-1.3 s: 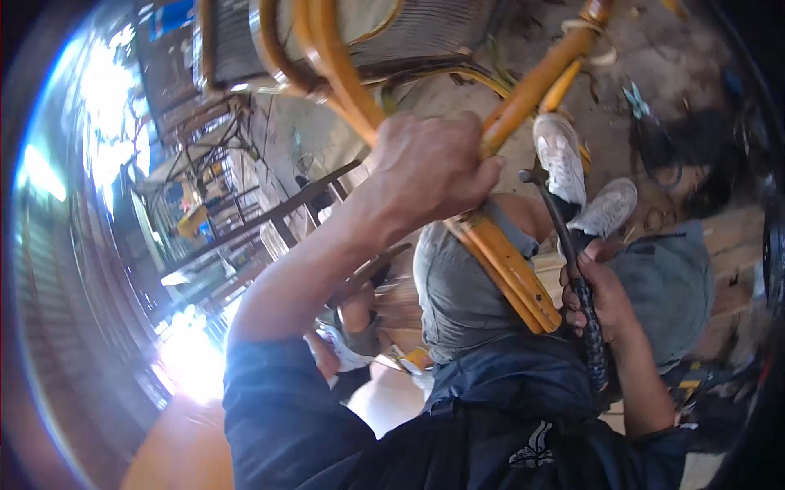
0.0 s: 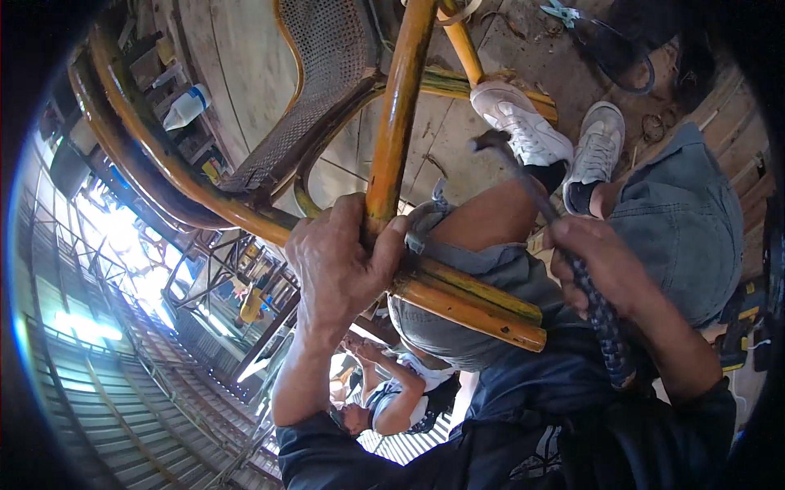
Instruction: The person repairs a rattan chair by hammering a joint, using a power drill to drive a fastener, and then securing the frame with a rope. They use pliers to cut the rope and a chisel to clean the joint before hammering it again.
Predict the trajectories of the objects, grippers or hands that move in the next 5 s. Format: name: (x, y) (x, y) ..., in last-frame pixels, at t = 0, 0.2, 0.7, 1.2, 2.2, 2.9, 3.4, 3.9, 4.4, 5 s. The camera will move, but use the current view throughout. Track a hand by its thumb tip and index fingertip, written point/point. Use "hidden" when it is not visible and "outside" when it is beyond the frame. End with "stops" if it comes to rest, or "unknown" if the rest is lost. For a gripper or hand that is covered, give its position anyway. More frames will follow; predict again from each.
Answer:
yellow rattan chair: (313, 153) (313, 153) (322, 158) (320, 159) (324, 159) (325, 168) (319, 165) (318, 166) (315, 167) (288, 188)
hammer with black wrapped handle: (562, 239) (559, 246) (527, 284) (516, 293) (548, 229) (543, 250) (543, 229) (561, 212) (535, 253) (695, 222)
right hand: (549, 250)/(545, 273) (554, 240)/(553, 265) (547, 269)/(553, 293) (540, 284)/(548, 306) (546, 255)/(550, 278) (552, 298)/(553, 264) (555, 302)/(554, 265) (566, 287)/(570, 255) (555, 297)/(555, 262) (697, 254)/(675, 239)

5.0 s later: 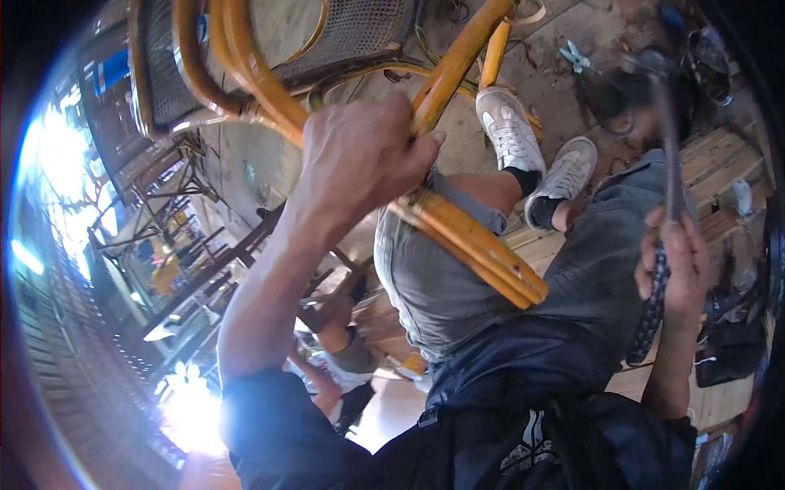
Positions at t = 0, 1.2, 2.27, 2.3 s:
yellow rattan chair: (325, 80) outside (327, 61) (322, 68)
left hand: (431, 138)/(389, 137) (415, 110)/(378, 96) (418, 118)/(391, 103) (419, 117)/(394, 101)
right hand: (672, 223)/(651, 219) (687, 335)/(690, 328) (632, 338)/(636, 334) (640, 340)/(643, 335)

